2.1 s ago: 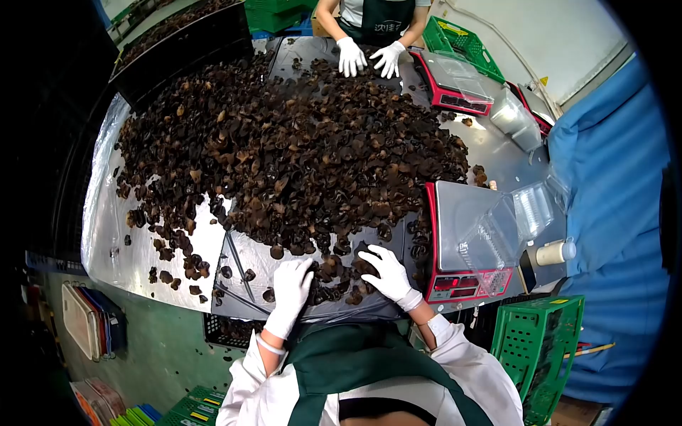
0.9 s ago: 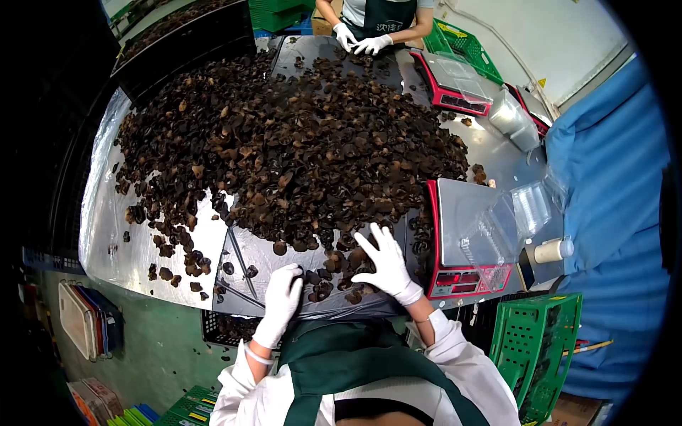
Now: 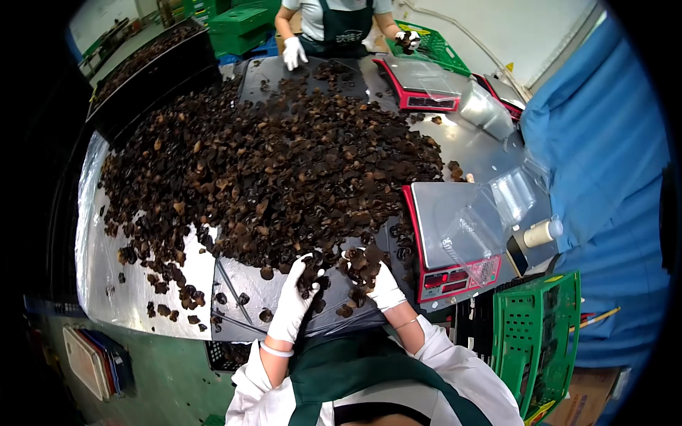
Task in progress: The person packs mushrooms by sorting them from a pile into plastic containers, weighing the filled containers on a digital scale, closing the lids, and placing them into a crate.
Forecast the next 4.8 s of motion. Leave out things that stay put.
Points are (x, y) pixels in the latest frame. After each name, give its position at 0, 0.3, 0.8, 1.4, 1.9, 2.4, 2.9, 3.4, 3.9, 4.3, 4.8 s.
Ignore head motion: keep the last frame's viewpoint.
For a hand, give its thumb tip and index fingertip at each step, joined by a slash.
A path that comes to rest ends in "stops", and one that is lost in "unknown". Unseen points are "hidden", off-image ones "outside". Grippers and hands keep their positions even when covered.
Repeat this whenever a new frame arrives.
handful of dark mushrooms: (346, 269) (388, 259) (484, 233) (475, 240) (470, 243) stops
handful of dark mushrooms: hidden hidden hidden hidden hidden hidden hidden (330, 293) (330, 293) (343, 300) (338, 291)
left hand: (301, 266)/(308, 257) (341, 244)/(354, 237) (464, 228)/(465, 215) (457, 230)/(456, 225) (418, 237)/(415, 232) (230, 356)/(224, 352) (324, 290)/(300, 263) (317, 284)/(314, 272) (328, 300)/(320, 279) (341, 322)/(338, 293) (326, 299)/(324, 287)
right hand: (368, 254)/(353, 250) (417, 239)/(394, 236) (500, 228)/(493, 219) (490, 227)/(484, 219) (510, 232)/(500, 225) (428, 265)/(423, 251) (328, 275)/(320, 245) (340, 266)/(341, 251) (363, 268)/(361, 252) (355, 314)/(349, 282) (347, 288)/(340, 276)

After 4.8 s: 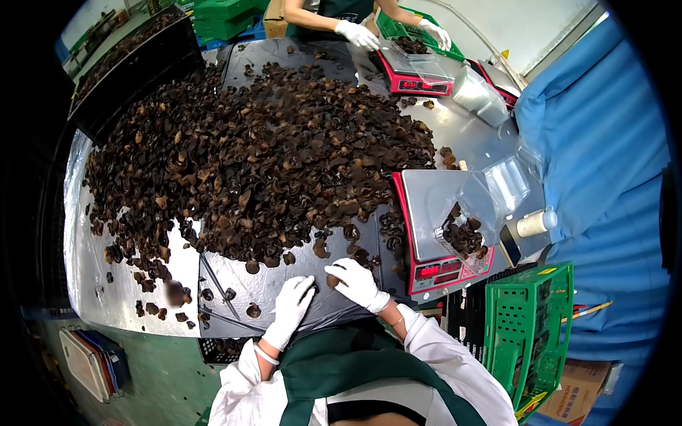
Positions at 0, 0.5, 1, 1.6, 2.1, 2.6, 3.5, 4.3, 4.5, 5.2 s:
handful of dark mushrooms: (325, 285) (392, 253) (471, 229) (464, 230) stops
handful of dark mushrooms: hidden hidden hidden hidden hidden hidden (298, 277) (293, 229) (296, 229) (390, 224)
left hand: (313, 292)/(311, 280) (334, 231)/(360, 226) (448, 199)/(453, 197) (322, 258)/(323, 252) (345, 284)/(339, 284) (336, 266)/(335, 252) (286, 260)/(296, 268) (287, 215)/(290, 210) (286, 220)/(288, 213) (384, 212)/(384, 206)
right hand: (335, 281)/(328, 268) (418, 236)/(400, 229) (488, 225)/(483, 215) (480, 287)/(477, 282) (374, 290)/(369, 285) (361, 251)/(360, 241) (340, 251)/(340, 243) (338, 173)/(346, 166) (344, 180)/(340, 179) (409, 222)/(405, 211)

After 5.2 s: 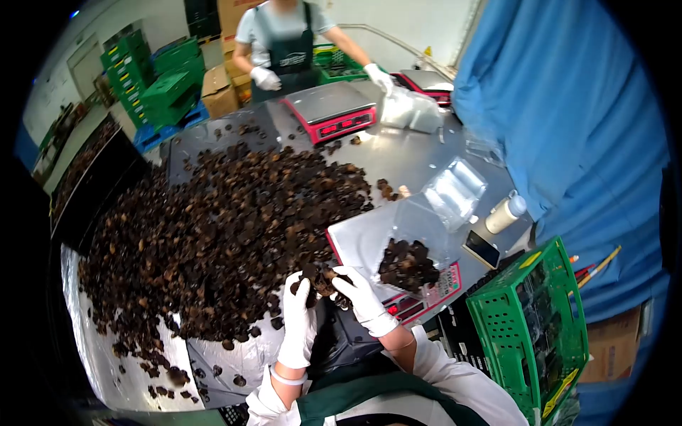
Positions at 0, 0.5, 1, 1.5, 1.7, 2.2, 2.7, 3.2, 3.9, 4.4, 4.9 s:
clear plastic clamshell container: (413, 249) (413, 249) (413, 249) (413, 249) (411, 251) (396, 268) (393, 269) (403, 320) (590, 332) (576, 317) hidden
handful of dark mushrooms: (322, 285) (395, 258) (408, 267) (408, 267) (408, 267) hidden hidden hidden hidden hidden hidden
left hand: (305, 280)/(305, 273) (377, 243)/(375, 236) (301, 310)/(300, 308) (221, 391)/(214, 388) (236, 385)/(216, 381) (358, 282)/(363, 281) (368, 300)/(364, 297) (362, 296)/(368, 291) (450, 287)/(452, 281) (444, 296)/(448, 292) (345, 355)/(344, 345)
right hand: (334, 280)/(329, 271) (423, 272)/(421, 253) (473, 242)/(454, 239) (473, 240)/(467, 230) (464, 231)/(457, 220) (436, 283)/(440, 280) (430, 286)/(424, 289) (435, 305)/(438, 274) (586, 338)/(599, 329) (573, 298)/(576, 291) (441, 214)/(445, 216)

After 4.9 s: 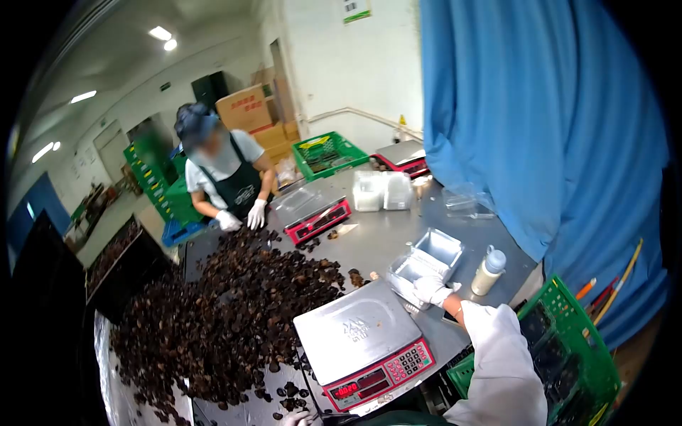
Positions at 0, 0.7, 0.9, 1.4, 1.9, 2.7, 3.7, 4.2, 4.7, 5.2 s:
clear plastic clamshell container: (418, 273) (366, 328) stops
left hand: (304, 420)/(305, 413) (255, 421)/(258, 415) (218, 414)/(211, 405) (198, 368)/(187, 359) (221, 377)/(207, 361) outside/(235, 423) outside/(235, 419) (241, 421)/(238, 415) (226, 425)/(223, 418) outside/(214, 423)
right hand: (410, 291)/(418, 291) (378, 360)/(384, 356) (332, 372)/(328, 349) (209, 363)/(196, 330) (227, 381)/(216, 364) (280, 411)/(270, 401) (279, 415)/(270, 398) (259, 425)/(253, 420) (259, 416)/(262, 414) outside

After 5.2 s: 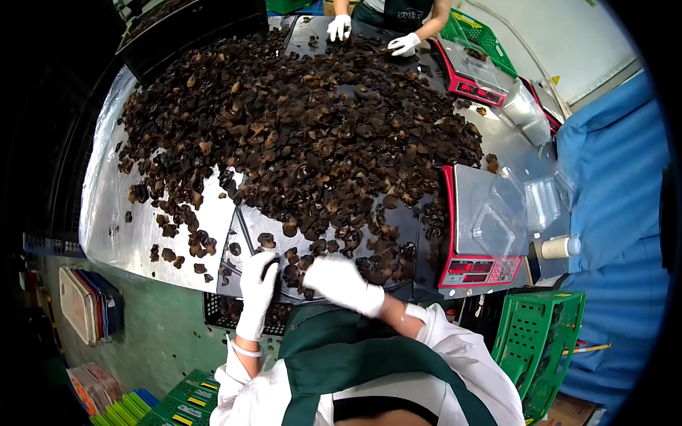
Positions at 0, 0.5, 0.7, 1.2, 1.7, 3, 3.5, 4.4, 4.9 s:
handful of dark mushrooms: hidden hidden (346, 271) (357, 274) (349, 271) (513, 220) (511, 228) (500, 230) (500, 230)
left hand: (275, 266)/(273, 258) (238, 276)/(238, 269) (238, 273)/(238, 264) (334, 291)/(323, 257) (338, 290)/(345, 268) (490, 187)/(490, 189) (496, 206)/(494, 201) (490, 224)/(492, 221) (492, 231)/(494, 230)
right hand: (311, 283)/(310, 280) (320, 254)/(318, 250) (286, 321)/(277, 306) (376, 291)/(390, 253) (357, 288)/(351, 266) (535, 219)/(529, 206) (548, 221)/(535, 205) (519, 243)/(525, 227) (524, 239)/(523, 232)

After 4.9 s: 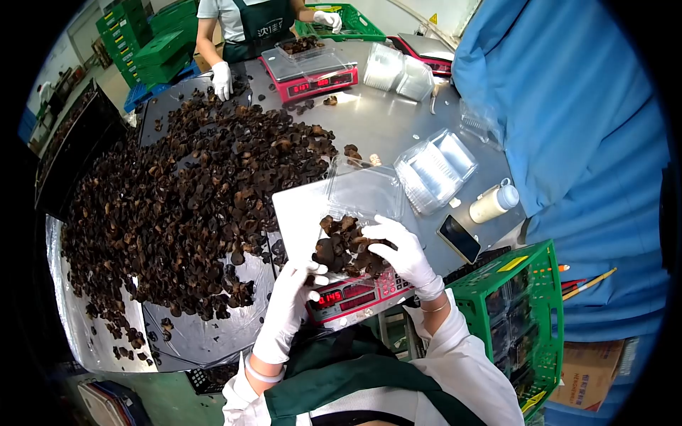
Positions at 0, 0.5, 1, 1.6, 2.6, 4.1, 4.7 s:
handful of dark mushrooms: hidden hidden hidden (220, 311) (221, 314) (357, 246) (356, 246)
left hand: (302, 267)/(312, 263) (335, 275)/(341, 267) (209, 365)/(209, 361) (215, 330)/(210, 319) (216, 324)/(210, 309) (317, 237)/(320, 225) (328, 241)/(320, 233)
right hand: (373, 251)/(370, 241) (357, 278)/(352, 264) (276, 332)/(269, 320) (228, 324)/(212, 314) (223, 321)/(212, 308) (421, 227)/(389, 221) (401, 249)/(401, 237)

